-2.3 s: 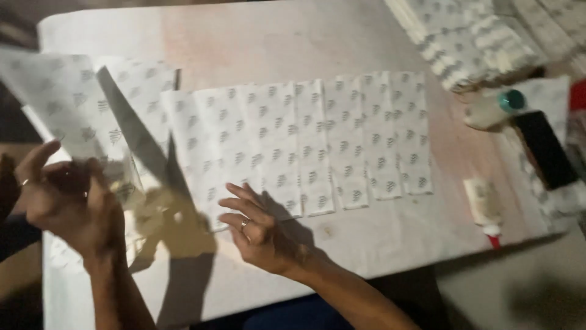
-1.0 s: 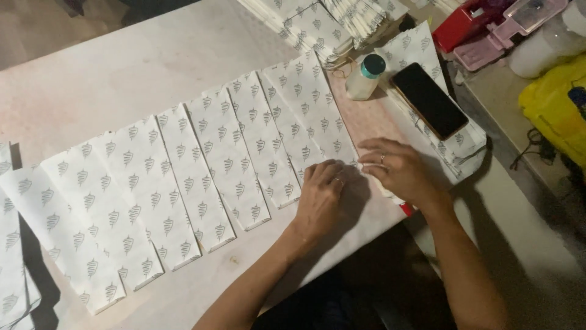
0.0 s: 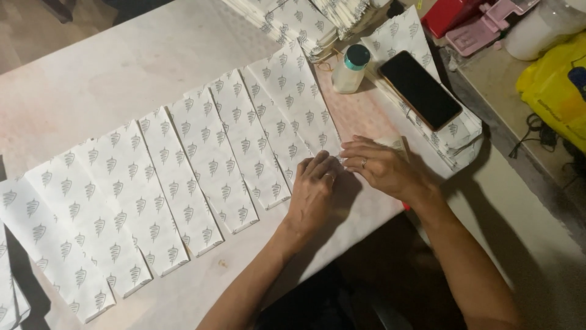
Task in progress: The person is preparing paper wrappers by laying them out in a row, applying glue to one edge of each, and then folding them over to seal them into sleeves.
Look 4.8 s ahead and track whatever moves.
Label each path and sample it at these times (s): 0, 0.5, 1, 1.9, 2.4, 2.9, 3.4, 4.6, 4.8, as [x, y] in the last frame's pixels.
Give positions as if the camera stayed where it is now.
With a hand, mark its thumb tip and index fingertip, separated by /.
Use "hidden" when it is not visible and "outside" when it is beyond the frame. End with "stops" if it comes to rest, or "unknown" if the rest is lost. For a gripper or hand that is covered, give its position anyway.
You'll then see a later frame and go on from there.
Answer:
white printed paper wrapper: [297, 99] [295, 101] [296, 109] [302, 111] stops
fanned stack of printed paper wrappers: [9, 289] [9, 289] [9, 289] [9, 289] outside outside outside outside outside
left hand: [340, 182]/[343, 173] [336, 168]/[336, 168] [336, 184]/[339, 193] [15, 289]/outside [3, 300]/outside outside outside outside outside
right hand: [344, 169]/[342, 166] [345, 166]/[344, 162] [351, 161]/[344, 156] [230, 185]/[214, 184] [197, 204]/[186, 205] [202, 211]/[191, 210] [217, 200]/[208, 201] [223, 197]/[212, 198] [223, 195]/[213, 197]

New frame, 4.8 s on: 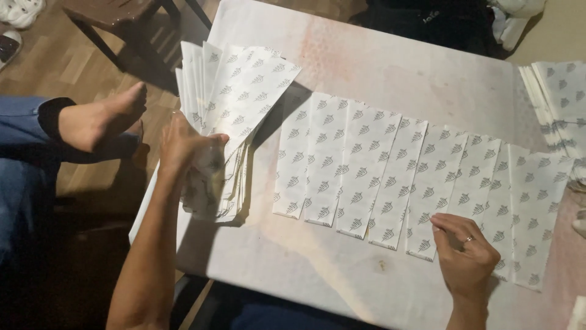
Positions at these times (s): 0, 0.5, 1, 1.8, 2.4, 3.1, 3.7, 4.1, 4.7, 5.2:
white glue bottle with red nozzle: hidden hidden hidden hidden hidden hidden [585, 329] [585, 329] outside outside
white printed paper wrapper: hidden hidden [240, 100] [272, 133] [273, 132] [277, 130] [276, 132] [269, 140] stops
fanned stack of printed paper wrappers: [227, 121] [225, 114] [216, 119] [206, 128] stops
left hand: [227, 138]/[189, 121] [240, 158]/[219, 140] [225, 140]/[228, 150] [248, 195]/[258, 189] [245, 203]/[248, 201] [251, 200]/[250, 198] [247, 208]/[250, 197] [249, 201]/[261, 197] [482, 256]/[490, 261] [526, 282]/[524, 278]
right hand: [439, 225]/[434, 220] [437, 224]/[433, 219] [436, 222]/[431, 219] [328, 221]/[327, 215] [254, 211]/[258, 208] [261, 207]/[262, 204] [264, 207]/[262, 202] [403, 217]/[406, 205] [573, 320]/outside outside

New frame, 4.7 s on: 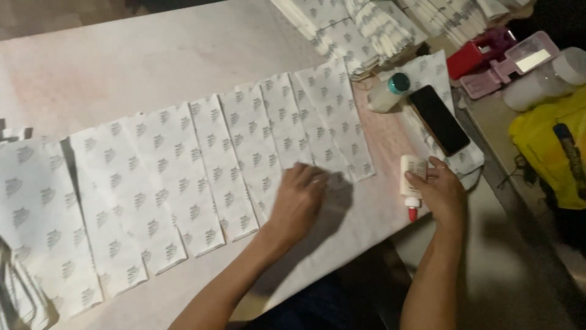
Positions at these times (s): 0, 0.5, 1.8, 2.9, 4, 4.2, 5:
white glue bottle with red nozzle: [413, 182] [440, 177] [422, 176] [400, 178] [378, 178] [383, 176] [371, 178]
left hand: [320, 184]/[326, 183] [365, 173]/[363, 171] [367, 176]/[364, 172] [335, 177]/[333, 175] [331, 184]/[332, 176] [327, 186]/[331, 175] [300, 192]/[307, 187]
right hand: [405, 175]/[432, 162] [450, 179]/[462, 172] [426, 176]/[448, 170] [408, 180]/[425, 172] [379, 181]/[399, 166] [384, 179]/[404, 166] [375, 180]/[394, 166]

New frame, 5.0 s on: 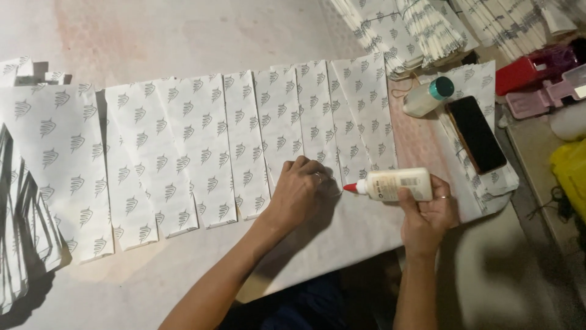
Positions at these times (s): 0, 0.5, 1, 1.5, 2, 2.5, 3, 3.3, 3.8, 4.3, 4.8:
white glue bottle with red nozzle: [396, 185] [369, 188] [368, 188] [399, 189] [342, 194] [360, 193] [350, 195] [363, 195] [295, 203] [317, 201] [326, 199]
left hand: [317, 186]/[326, 183] [328, 193]/[329, 187] [322, 187]/[326, 184] [297, 183]/[300, 182] [291, 209]/[291, 196] [290, 197]/[293, 194] [287, 194]/[292, 195] [260, 195]/[267, 193] [249, 217]/[251, 214] [248, 205]/[257, 209] [245, 209]/[253, 207]
right hand: [399, 187]/[421, 176] [366, 193]/[389, 177] [367, 192]/[388, 176] [403, 191]/[424, 180] [345, 199]/[360, 180] [364, 199]/[383, 179] [353, 198]/[373, 180] [369, 198]/[387, 183] [297, 210]/[310, 187] [321, 205]/[336, 185] [331, 203]/[348, 185]

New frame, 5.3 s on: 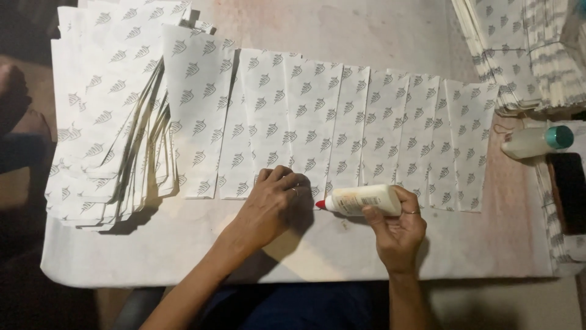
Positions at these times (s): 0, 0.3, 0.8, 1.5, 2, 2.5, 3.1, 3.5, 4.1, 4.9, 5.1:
white glue bottle with red nozzle: [363, 201] [340, 199] [363, 203] [364, 201] [304, 192] [328, 194] [345, 194] [284, 187] [287, 186] [285, 192] [292, 188]
left hand: [284, 205]/[296, 200] [300, 201]/[308, 195] [293, 194]/[307, 195] [261, 181]/[273, 180] [266, 205]/[266, 193] [265, 194]/[267, 188] [239, 185]/[252, 191] [230, 201]/[233, 192] [224, 203]/[229, 193] [213, 192]/[227, 188] [186, 184]/[193, 181]
right hand: [368, 208]/[383, 192] [342, 209]/[359, 189] [370, 210]/[388, 194] [372, 207]/[392, 191] [313, 198]/[328, 179] [337, 200]/[355, 182] [353, 198]/[373, 182] [293, 194]/[308, 174] [298, 191]/[310, 172] [296, 197]/[311, 178] [306, 193]/[320, 173]

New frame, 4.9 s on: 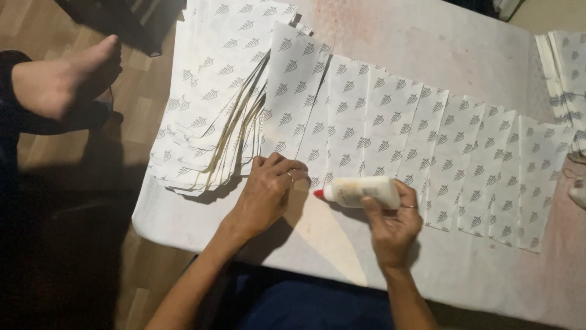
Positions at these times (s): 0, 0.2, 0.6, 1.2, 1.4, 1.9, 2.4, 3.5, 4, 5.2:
white glue bottle with red nozzle: [362, 192] [368, 190] [324, 176] [335, 176] [318, 177] [363, 185] [559, 266] outside stops
white printed paper wrapper: [541, 183] [541, 183] [541, 183] [541, 183] [541, 183] [541, 183] [541, 183] [556, 174] [559, 178] [542, 175]
left hand: [289, 180]/[303, 179] [266, 168]/[273, 166] [265, 184]/[269, 174] [266, 178]/[271, 172] [267, 176]/[272, 171] [262, 171]/[272, 171] [331, 183]/[351, 178] [522, 273]/[544, 248] [539, 274]/[550, 256] [512, 242]/[515, 232]
right hand: [367, 199]/[384, 184] [377, 197]/[394, 181] [328, 185]/[344, 167] [338, 183]/[354, 167] [322, 184]/[338, 165] [375, 193]/[390, 174] [567, 257]/[585, 254] [557, 258]/[558, 247] [549, 257]/[551, 248] [546, 246]/[564, 242]

